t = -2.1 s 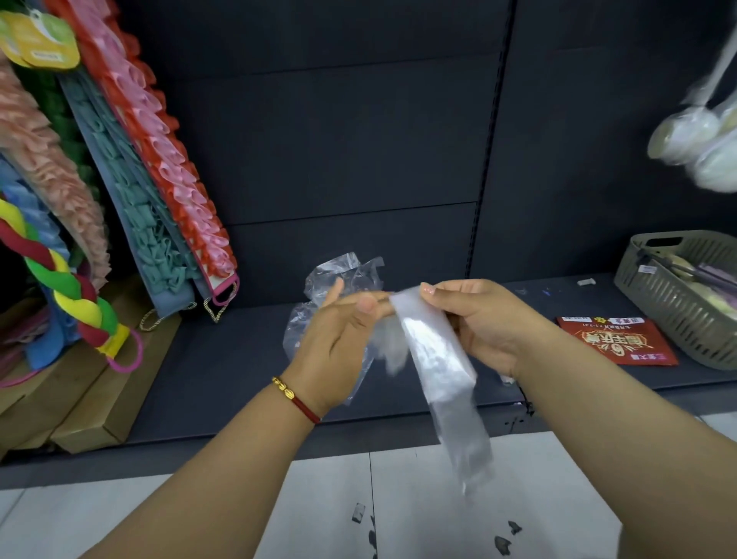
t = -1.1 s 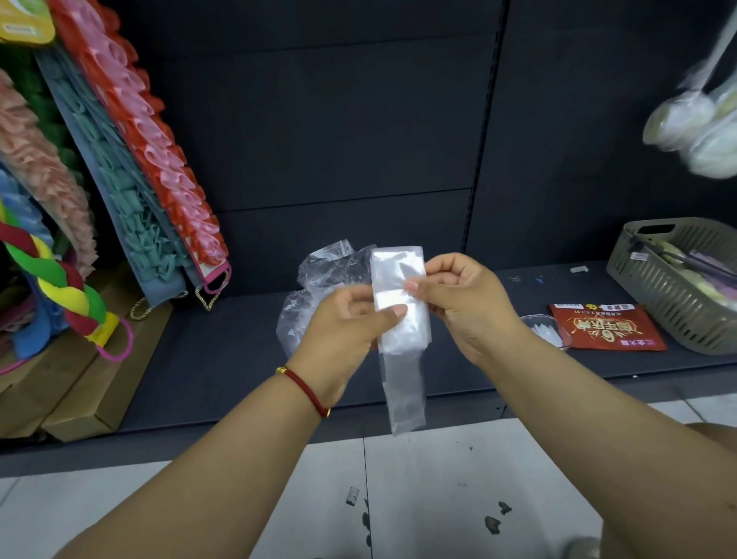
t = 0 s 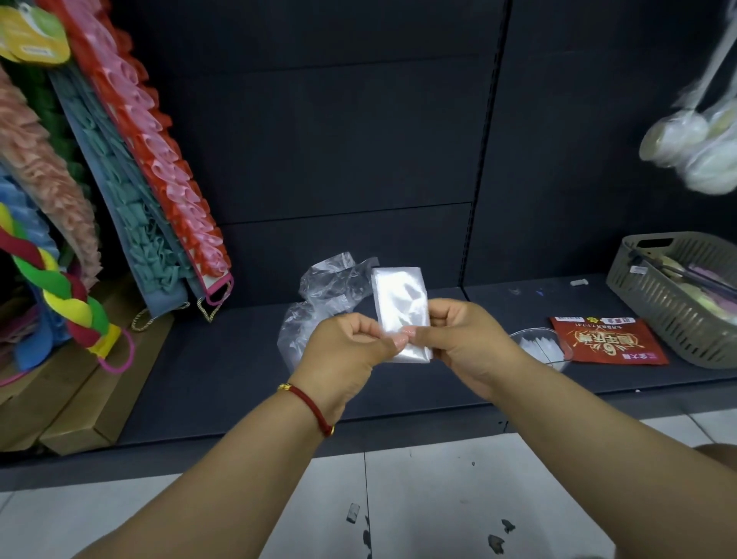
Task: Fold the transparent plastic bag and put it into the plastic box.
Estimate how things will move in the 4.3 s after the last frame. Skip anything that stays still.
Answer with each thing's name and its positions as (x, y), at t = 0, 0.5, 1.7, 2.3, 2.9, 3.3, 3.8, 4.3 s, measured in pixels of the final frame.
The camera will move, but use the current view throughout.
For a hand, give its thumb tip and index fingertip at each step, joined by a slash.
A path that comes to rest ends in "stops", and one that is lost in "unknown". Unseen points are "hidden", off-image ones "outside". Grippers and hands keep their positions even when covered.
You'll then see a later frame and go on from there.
transparent plastic bag: (402, 313) (394, 321) (442, 292) (513, 343) (556, 300) (578, 285) (587, 329) (580, 333)
left hand: (403, 337)/(386, 342) (395, 321)/(387, 331) (447, 282)/(440, 307) (498, 287)/(503, 330) (547, 243)/(540, 277) (558, 253)/(544, 277) (530, 343)/(524, 342) (559, 351)/(551, 347)
right hand: (400, 334)/(395, 317) (395, 344)/(403, 274) (451, 303)/(459, 311) (515, 295)/(514, 322) (560, 268)/(559, 287) (589, 284)/(596, 290) (599, 334)/(597, 338) (588, 334)/(588, 345)

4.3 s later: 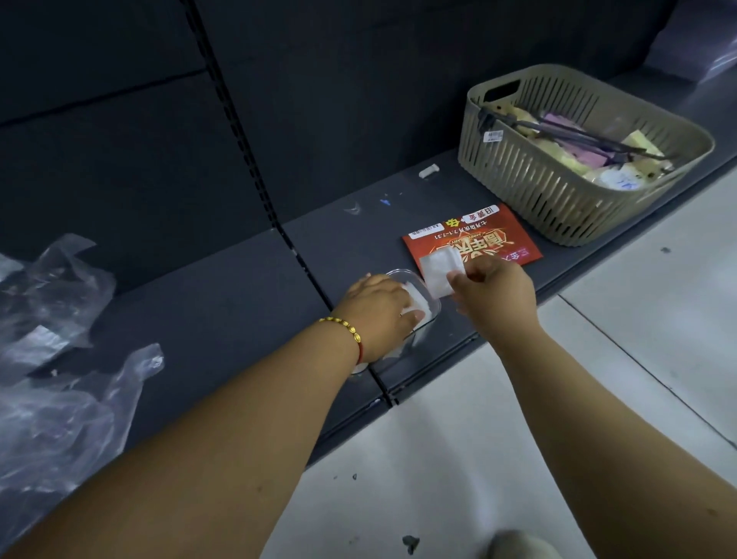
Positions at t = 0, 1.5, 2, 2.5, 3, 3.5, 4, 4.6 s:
transparent plastic bag: (441, 271) (396, 297) hidden hidden hidden hidden hidden hidden
transparent plastic bag: (46, 438) (46, 438) (46, 438) outside outside outside hidden outside
left hand: (419, 307)/(409, 295) (377, 344)/(334, 286) (122, 489)/(108, 460) outside outside unknown
right hand: (452, 268)/(455, 287) (395, 282)/(407, 281) (196, 505)/(214, 443) (187, 507)/(209, 457) outside unknown

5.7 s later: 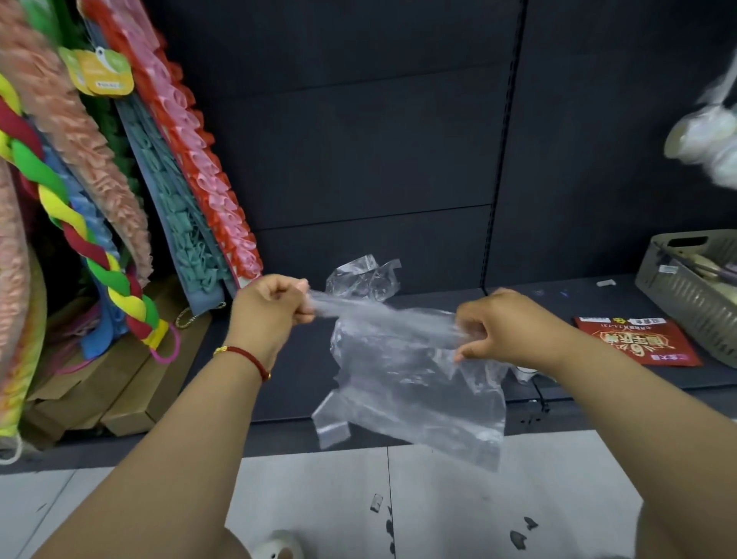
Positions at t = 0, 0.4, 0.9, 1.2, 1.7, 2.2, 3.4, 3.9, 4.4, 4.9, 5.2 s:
transparent plastic bag: (415, 369) (406, 339) (409, 331) (427, 354) (416, 379) (382, 347) (408, 321) (410, 322) (407, 306) (389, 303) (395, 297)
left hand: (300, 282)/(305, 290) (285, 287)/(288, 289) (279, 272)/(271, 307) (412, 325)/(412, 324) (373, 275)/(337, 247) (321, 256)/(325, 281) (340, 301)/(337, 275) (331, 298)/(327, 299) (327, 267)/(327, 275) (307, 261)/(276, 226) (335, 295)/(340, 278)
right hand: (448, 355)/(480, 335) (470, 332)/(487, 335) (469, 288)/(468, 265) (423, 315)/(421, 282) (450, 307)/(457, 313) (463, 342)/(470, 347) (468, 283)/(485, 241) (465, 292)/(471, 287) (484, 255)/(487, 264) (452, 298)/(455, 256) (457, 294)/(456, 288)

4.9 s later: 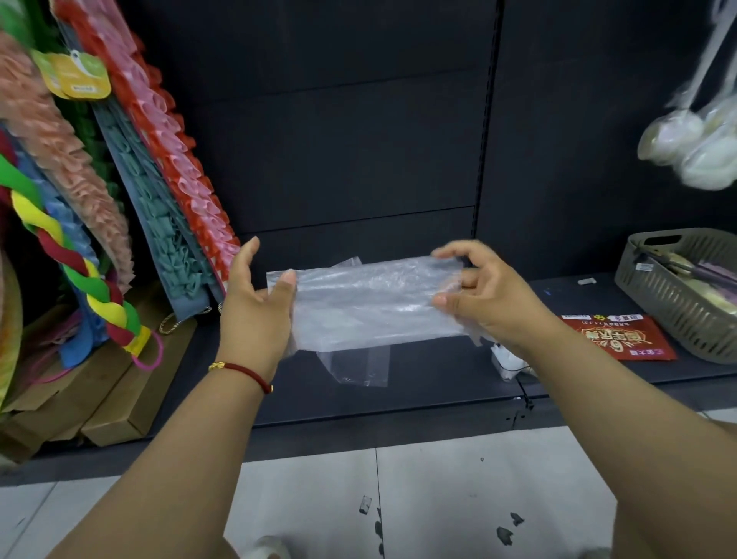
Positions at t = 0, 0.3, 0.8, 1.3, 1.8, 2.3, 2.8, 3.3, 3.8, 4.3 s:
transparent plastic bag: (371, 304) (376, 298) (374, 299) (361, 319) (387, 374) (387, 370) (364, 357) (397, 345) (407, 368) (417, 349)
left hand: (287, 264)/(256, 230) (316, 298)/(321, 281) (310, 302)/(312, 283) (287, 268)/(291, 283) (352, 276)/(349, 275) (342, 274)/(368, 279) (329, 258)/(354, 272) (387, 318)/(390, 334) (374, 300)/(390, 312) (347, 280)/(403, 295)
right hand: (431, 298)/(433, 257) (436, 294)/(435, 288) (438, 298)/(436, 276) (420, 342)/(431, 349) (374, 368)/(376, 364) (374, 370)/(376, 360) (375, 388)/(379, 368) (400, 313)/(402, 327) (400, 311)/(405, 331) (409, 308)/(411, 316)

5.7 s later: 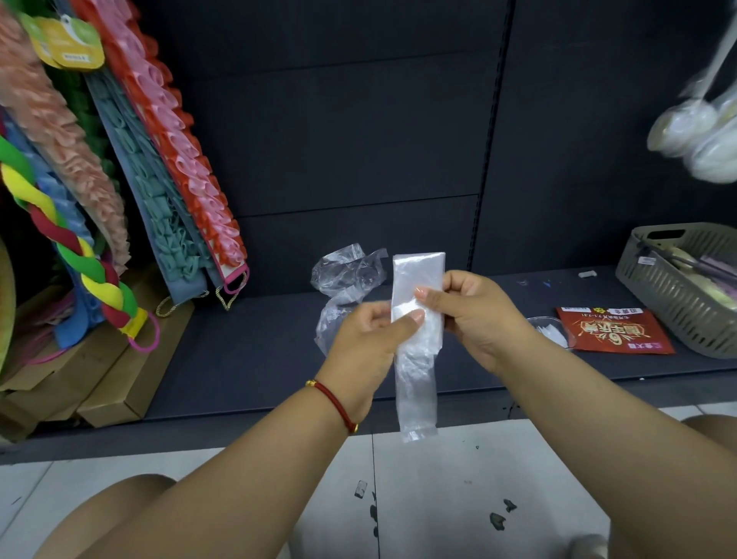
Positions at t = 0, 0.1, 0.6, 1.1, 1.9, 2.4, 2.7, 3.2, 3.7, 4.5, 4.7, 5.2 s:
transparent plastic bag: (417, 323) (421, 320) (374, 291) (388, 288) (409, 312) (385, 304) (403, 290) (400, 287) (431, 310) (575, 323) (593, 332) (572, 289)
left hand: (416, 317)/(410, 310) (419, 325)/(417, 339) (380, 302)/(382, 311) (390, 308)/(384, 317) (405, 318)/(396, 337) (380, 299)/(379, 310) (390, 298)/(402, 300) (398, 292)/(404, 288) (421, 286)/(408, 288) (554, 252)/(558, 308) (581, 252)/(565, 305) (555, 247)/(543, 277)
right hand: (412, 292)/(420, 296) (416, 290)/(425, 294) (391, 334)/(400, 329) (412, 340)/(398, 337) (405, 324)/(407, 269) (400, 350)/(400, 320) (400, 304)/(404, 292) (412, 302)/(410, 307) (440, 272)/(442, 305) (592, 279)/(578, 307) (603, 285)/(590, 307) (578, 285)/(584, 294)

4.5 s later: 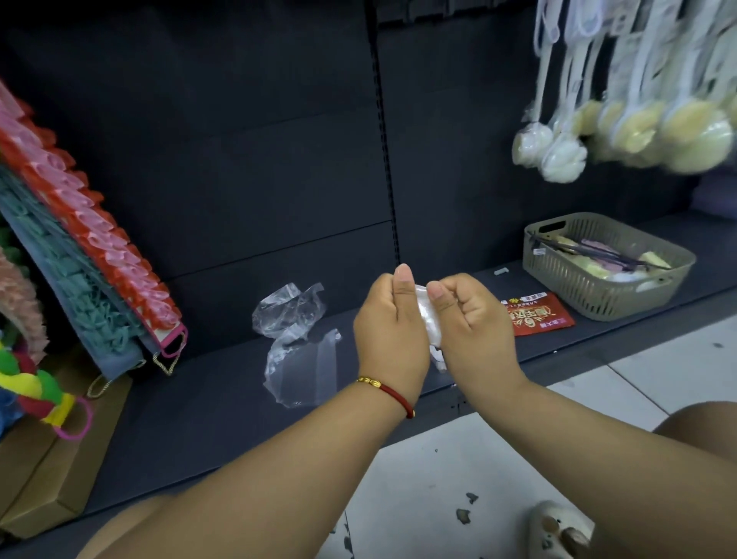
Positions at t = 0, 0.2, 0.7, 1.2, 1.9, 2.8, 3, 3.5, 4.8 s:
transparent plastic bag: (427, 316) (449, 320) (458, 288) (481, 313) (476, 324) (469, 326) (467, 327) (471, 331) hidden
left hand: (402, 264)/(412, 307) (428, 260)/(426, 303) (435, 257)/(436, 283) (447, 338)/(444, 335) (464, 344)/(463, 335) (462, 349)/(463, 349) (464, 349)/(462, 349) (465, 350)/(470, 356) (366, 382)/(344, 363)
right hand: (432, 280)/(427, 303) (449, 282)/(444, 301) (461, 284)/(467, 290) (490, 309)/(491, 317) (484, 323)/(486, 331) (478, 322)/(480, 330) (477, 325)/(478, 332) (474, 334)/(475, 342) (402, 361)/(407, 356)

